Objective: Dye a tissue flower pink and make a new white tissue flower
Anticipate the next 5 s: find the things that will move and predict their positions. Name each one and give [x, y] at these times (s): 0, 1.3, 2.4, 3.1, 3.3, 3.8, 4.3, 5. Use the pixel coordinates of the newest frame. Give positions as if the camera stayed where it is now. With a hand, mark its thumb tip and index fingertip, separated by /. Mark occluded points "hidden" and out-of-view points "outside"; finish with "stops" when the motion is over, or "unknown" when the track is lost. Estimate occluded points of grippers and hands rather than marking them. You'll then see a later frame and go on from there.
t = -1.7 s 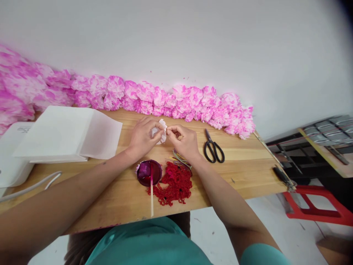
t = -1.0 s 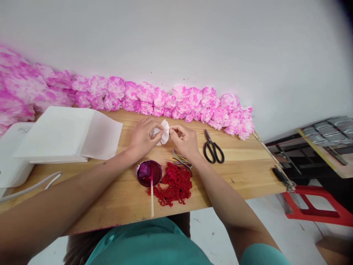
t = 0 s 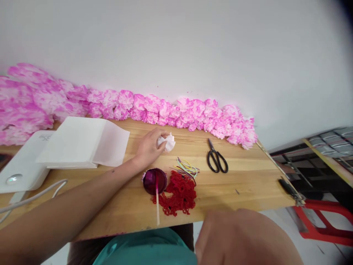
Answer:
white tissue flower: [168, 142] [171, 149] [170, 152] [172, 150] [173, 146] [174, 140] [172, 140] [171, 135]
left hand: [163, 142]/[167, 136] [169, 143]/[172, 142] [169, 142]/[169, 144] [167, 141]/[168, 143] [167, 140]/[166, 141] [174, 146]/[169, 156] [170, 142]/[167, 152] [167, 138]/[165, 148]
right hand: [190, 259]/outside [172, 143]/[171, 144] [170, 143]/[171, 146] [176, 139]/[175, 143] [179, 135]/[179, 141] [178, 136]/[177, 140] [176, 138]/[174, 141] [177, 136]/[176, 139]

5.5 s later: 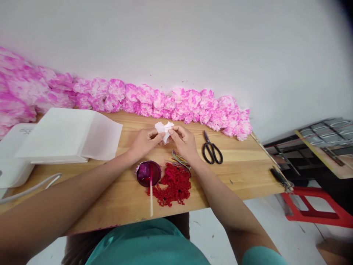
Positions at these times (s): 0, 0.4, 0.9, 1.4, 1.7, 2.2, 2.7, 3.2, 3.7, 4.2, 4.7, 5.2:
left hand: [167, 134]/[163, 143] [165, 131]/[163, 140] [162, 127]/[160, 139] [166, 132]/[162, 139] [165, 129]/[161, 140] [164, 131]/[161, 142] [164, 134]/[160, 143] [163, 134]/[160, 142] [165, 138]/[156, 146] [163, 131]/[155, 141] [162, 132]/[154, 141] [161, 128]/[157, 140]
right hand: [169, 130]/[167, 134] [175, 125]/[170, 132] [171, 128]/[170, 130] [178, 123]/[174, 126] [167, 132]/[167, 136] [169, 129]/[169, 133] [171, 128]/[170, 131] [169, 132]/[167, 131] [169, 130]/[169, 134] [167, 132]/[166, 136] [165, 133]/[165, 133] [171, 128]/[169, 130]

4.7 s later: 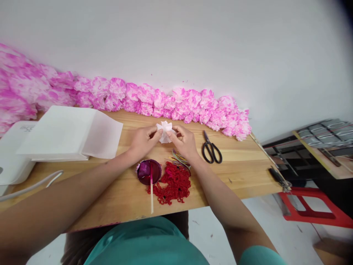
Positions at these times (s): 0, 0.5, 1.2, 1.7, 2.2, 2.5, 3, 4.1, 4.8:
left hand: [162, 130]/[155, 140] [162, 127]/[157, 138] [162, 124]/[159, 135] [162, 129]/[159, 137] [165, 131]/[163, 133] [162, 131]/[158, 135] [161, 130]/[162, 132] [164, 130]/[160, 138] [166, 133]/[162, 138]
right hand: [166, 132]/[166, 132] [172, 127]/[169, 129] [166, 131]/[169, 135] [172, 127]/[171, 132] [167, 132]/[168, 138] [171, 127]/[170, 135] [175, 126]/[173, 129] outside [174, 129]/[173, 130]

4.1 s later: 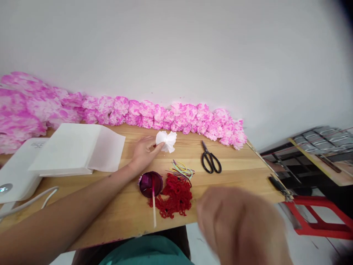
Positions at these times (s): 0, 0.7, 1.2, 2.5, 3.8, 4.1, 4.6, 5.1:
left hand: [164, 143]/[160, 150] [165, 145]/[162, 150] [166, 145]/[160, 152] [165, 144]/[166, 145] [162, 144]/[163, 146] [162, 143]/[163, 145] [160, 137]/[161, 140] [166, 146]/[164, 150]
right hand: outside [173, 142]/[172, 143] [172, 143]/[174, 146] [170, 145]/[166, 146] [168, 145]/[167, 146] [169, 144]/[166, 144] [172, 141]/[170, 142] [169, 146]/[165, 146]

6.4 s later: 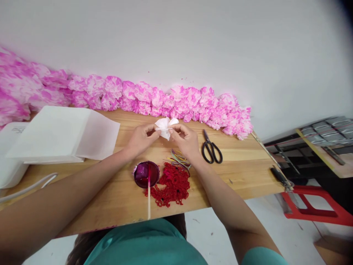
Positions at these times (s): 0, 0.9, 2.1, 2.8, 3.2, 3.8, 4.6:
right hand: [169, 130]/[168, 131] [166, 133]/[165, 136] [171, 128]/[172, 128] [167, 133]/[167, 137] [175, 124]/[172, 130] [170, 129]/[170, 131] [169, 130]/[171, 132]

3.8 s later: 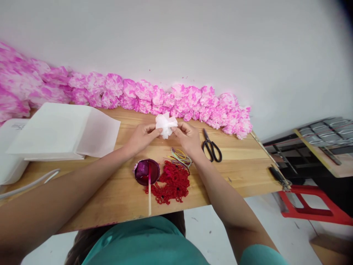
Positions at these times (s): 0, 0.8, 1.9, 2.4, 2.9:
white tissue flower: [166, 124] [166, 125] [179, 120] [169, 132] [167, 133]
right hand: [170, 128]/[170, 129] [169, 128]/[171, 131] [182, 121]/[183, 120] [171, 132]/[171, 129] [170, 132]/[169, 130]

